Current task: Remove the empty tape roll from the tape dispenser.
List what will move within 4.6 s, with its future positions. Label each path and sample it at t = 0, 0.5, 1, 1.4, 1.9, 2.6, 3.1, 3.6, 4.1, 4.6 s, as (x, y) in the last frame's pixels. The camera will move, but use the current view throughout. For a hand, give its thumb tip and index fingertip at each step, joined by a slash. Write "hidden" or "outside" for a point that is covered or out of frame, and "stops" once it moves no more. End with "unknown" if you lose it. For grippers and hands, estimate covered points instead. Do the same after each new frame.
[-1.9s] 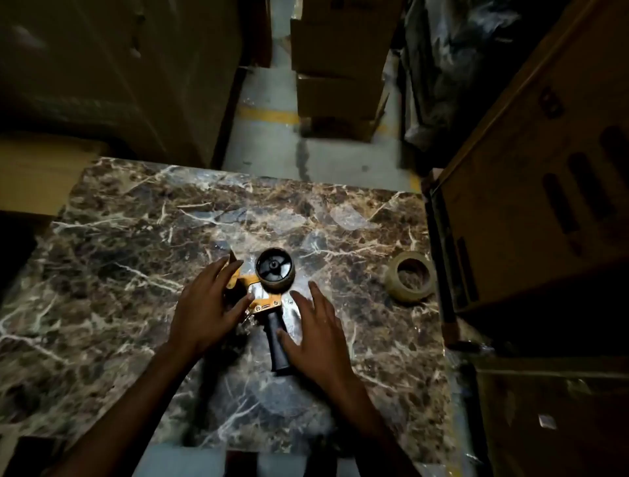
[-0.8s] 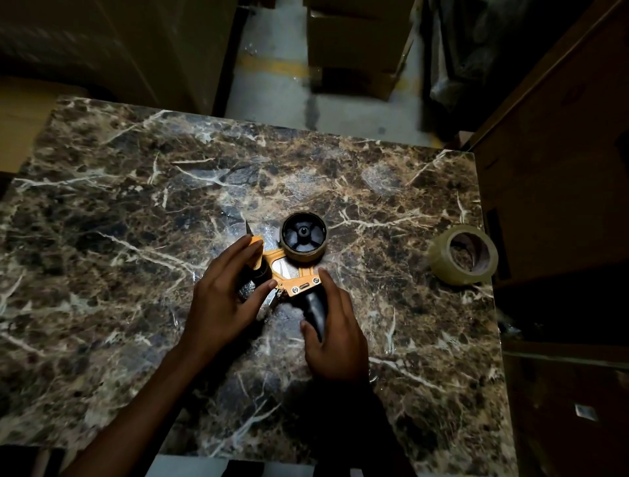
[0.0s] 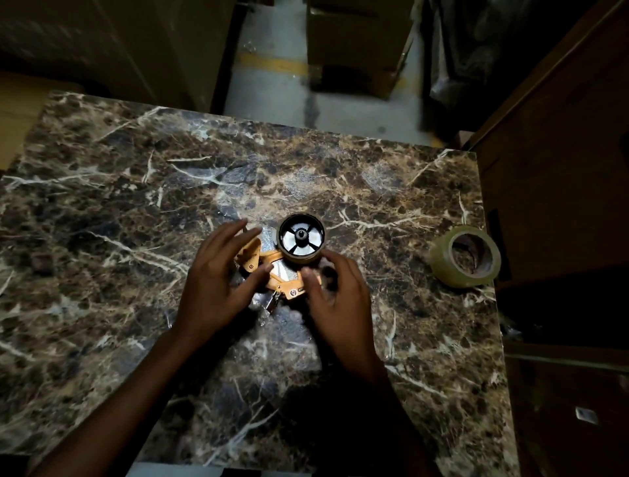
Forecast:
orange and black tape dispenser: (287, 280) (292, 282) (294, 281) (293, 283) (297, 286) (295, 289) stops
left hand: (269, 264)/(258, 230) (301, 224)/(287, 221) (306, 231)/(291, 238) (303, 234)/(289, 241) (298, 236)/(290, 233) (282, 216)/(283, 231) (281, 215)/(281, 231) (285, 218)/(274, 235) (282, 220)/(275, 237) (285, 215)/(274, 239)
right hand: (308, 267)/(318, 252) (307, 226)/(316, 223) (304, 233)/(310, 233) (303, 236)/(310, 240) (302, 237)/(319, 234) (318, 229)/(314, 239) (315, 232)/(316, 243) (313, 232)/(314, 241) (316, 234)/(316, 244) (311, 229)/(307, 243)

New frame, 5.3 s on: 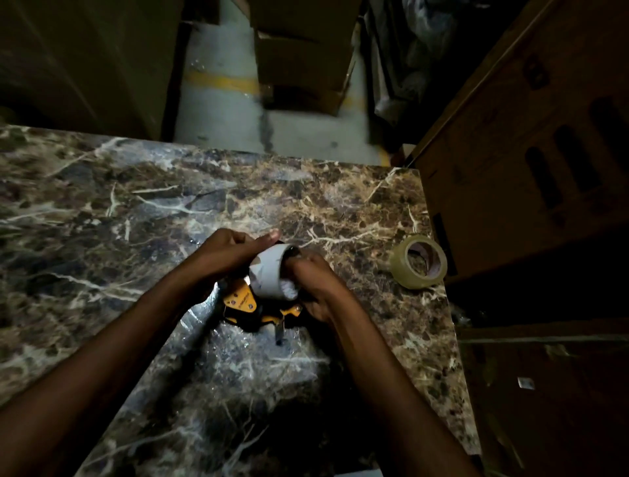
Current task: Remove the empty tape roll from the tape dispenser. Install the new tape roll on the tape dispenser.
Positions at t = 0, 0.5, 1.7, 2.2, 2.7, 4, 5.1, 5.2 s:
orange and black tape dispenser: (275, 314) (275, 311) (278, 307) (280, 307) (312, 308) (325, 310) stops
empty cardboard tape core: (274, 271) (277, 263) (319, 209) (332, 206) stops
full roll of clear tape: (418, 264) (418, 264) (418, 264) (418, 264) (418, 264) (397, 260) (330, 258) (329, 258)
left hand: (276, 228)/(259, 264) (264, 246)/(261, 263) (252, 255)/(255, 254) (261, 256)/(262, 249) (304, 255)/(303, 245) (321, 260)/(319, 252) (299, 280)/(301, 264) (295, 281)/(301, 266)
right hand: (273, 263)/(269, 261) (286, 245)/(287, 249) (334, 218)/(341, 208) (338, 214)/(353, 204) (392, 250)/(400, 226) (376, 289)/(392, 233) (315, 298)/(322, 225) (313, 299)/(322, 227)

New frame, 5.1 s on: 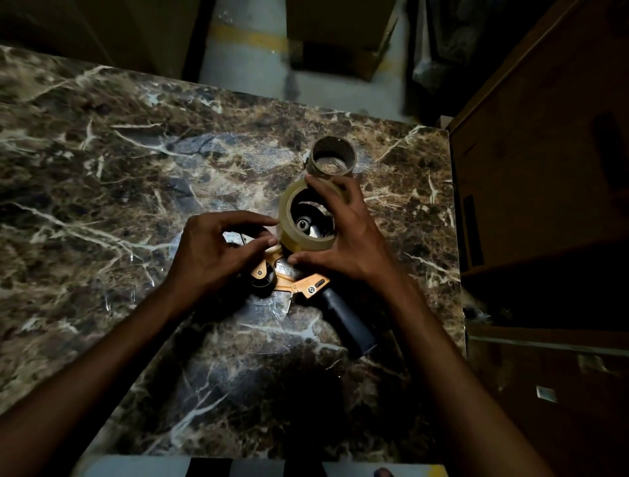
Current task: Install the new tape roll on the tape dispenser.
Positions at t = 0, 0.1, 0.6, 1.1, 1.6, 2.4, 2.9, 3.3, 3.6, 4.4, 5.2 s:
full roll of clear tape: (311, 215) (309, 216) (300, 218) (302, 220) (303, 220) (298, 215) (297, 217) (297, 214) (300, 214) (300, 224) (302, 223)
left hand: (272, 239)/(275, 220) (268, 240)/(274, 222) (258, 243)/(261, 210) (255, 221)/(263, 199) (288, 204)/(285, 207) (281, 204)/(281, 218) (279, 206)/(280, 218) (281, 203)/(286, 208) (283, 200)/(290, 197) (281, 211)/(287, 202) (281, 201)/(280, 199)
right hand: (288, 262)/(309, 178) (285, 263)/(309, 180) (282, 265)/(301, 187) (319, 209)/(319, 179) (324, 204)/(317, 192) (317, 206)/(316, 204) (316, 204)/(315, 206) (318, 205)/(315, 204) (321, 206)/(316, 202) (331, 213)/(329, 206) (330, 195)/(328, 193)

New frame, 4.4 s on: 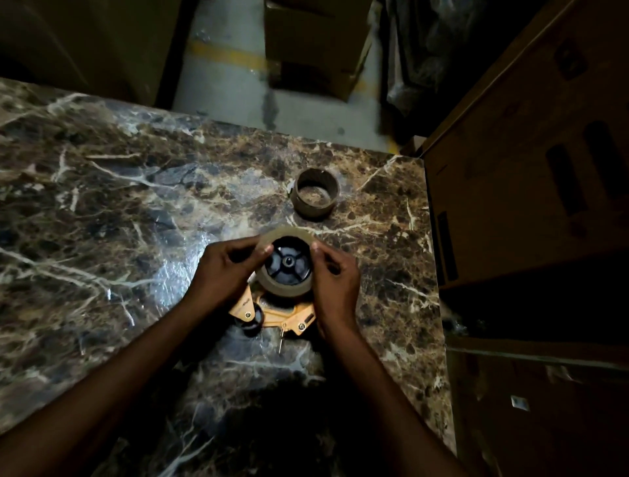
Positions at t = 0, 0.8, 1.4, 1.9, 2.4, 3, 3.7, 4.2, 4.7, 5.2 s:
orange and black tape dispenser: (287, 316) (291, 316) (252, 313) (235, 303) (237, 306) (236, 309) (226, 312) (215, 316) (205, 318) (200, 318)
full roll of clear tape: (288, 262) (290, 262) (272, 265) (263, 259) (262, 261) (259, 262) (254, 269) (240, 271) (220, 268) (211, 267)
left hand: (268, 246)/(273, 237) (268, 238)/(266, 234) (256, 235)/(255, 219) (218, 288)/(214, 273) (244, 284)/(233, 278) (228, 284)/(224, 284) (201, 307)/(203, 297) (185, 315)/(184, 318) (146, 331)/(151, 327) (144, 336)/(151, 334)
right hand: (317, 247)/(315, 239) (315, 229)/(313, 226) (294, 263)/(304, 243) (286, 252)/(291, 233) (283, 252)/(289, 231) (252, 295)/(271, 234) (235, 323)/(265, 232) (219, 329)/(254, 227) (206, 330)/(253, 230) (203, 334)/(225, 244)

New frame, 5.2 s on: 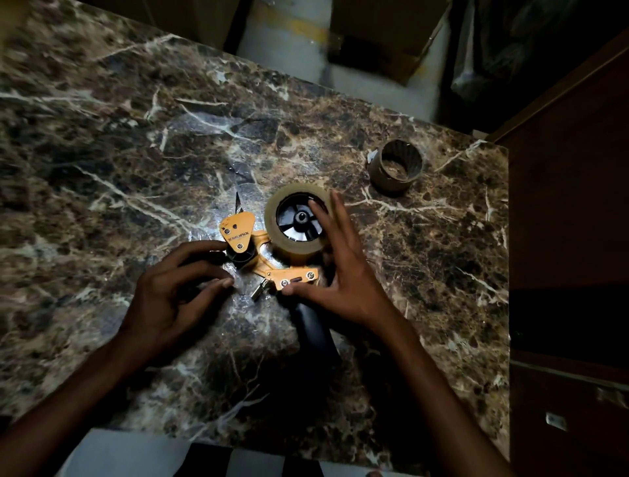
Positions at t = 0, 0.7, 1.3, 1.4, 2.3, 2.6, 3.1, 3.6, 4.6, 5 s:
orange and black tape dispenser: (283, 269) (286, 244) (283, 238) (285, 237) (284, 237) (278, 240) stops
full roll of clear tape: (300, 220) (307, 199) (306, 195) stops
left hand: (227, 277)/(230, 278) (236, 251)/(239, 250) (231, 245)/(233, 251) (231, 246)/(230, 254) (170, 276)/(175, 272) (165, 268)/(169, 271) (176, 242)/(168, 232) (236, 234)/(232, 203) (232, 227)/(233, 199) (234, 228)/(234, 195)
right hand: (284, 285)/(315, 200) (276, 250)/(317, 178) (276, 242)/(315, 171) (276, 242)/(315, 171) (274, 241)/(306, 169) (257, 254)/(275, 175) (246, 256)/(254, 182) (245, 255)/(254, 181) (245, 228)/(252, 187) (273, 267)/(306, 213)

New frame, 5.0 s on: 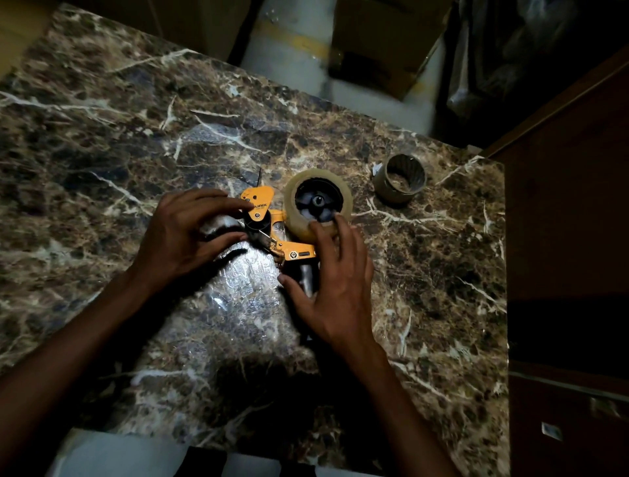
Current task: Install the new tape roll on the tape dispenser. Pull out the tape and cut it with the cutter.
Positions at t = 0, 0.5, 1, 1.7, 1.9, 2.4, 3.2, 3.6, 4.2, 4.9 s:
orange and black tape dispenser: (288, 244) (294, 245) (292, 246) (309, 250) (307, 254) (305, 264) (302, 265) (297, 265) (316, 287) (318, 297)
full roll of clear tape: (317, 204) (317, 204) (318, 206) (339, 196) (333, 198) (332, 206) (332, 203) (328, 201) (350, 229) (346, 242)
left hand: (247, 236)/(248, 204) (250, 234)/(247, 203) (244, 235)/(238, 209) (241, 234)/(233, 225) (236, 235)/(233, 221) (223, 244)/(235, 233) (237, 215)/(245, 228) (231, 207)/(235, 204) (224, 207)/(223, 192) (237, 224)/(230, 211)
right hand: (285, 274)/(317, 222) (296, 275)/(324, 268) (279, 287)/(282, 280) (300, 292)/(305, 287) (300, 296)/(305, 291) (302, 302)/(306, 299) (301, 303)/(305, 300) (299, 301)/(298, 298) (314, 323)/(316, 319) (316, 333)/(323, 328)

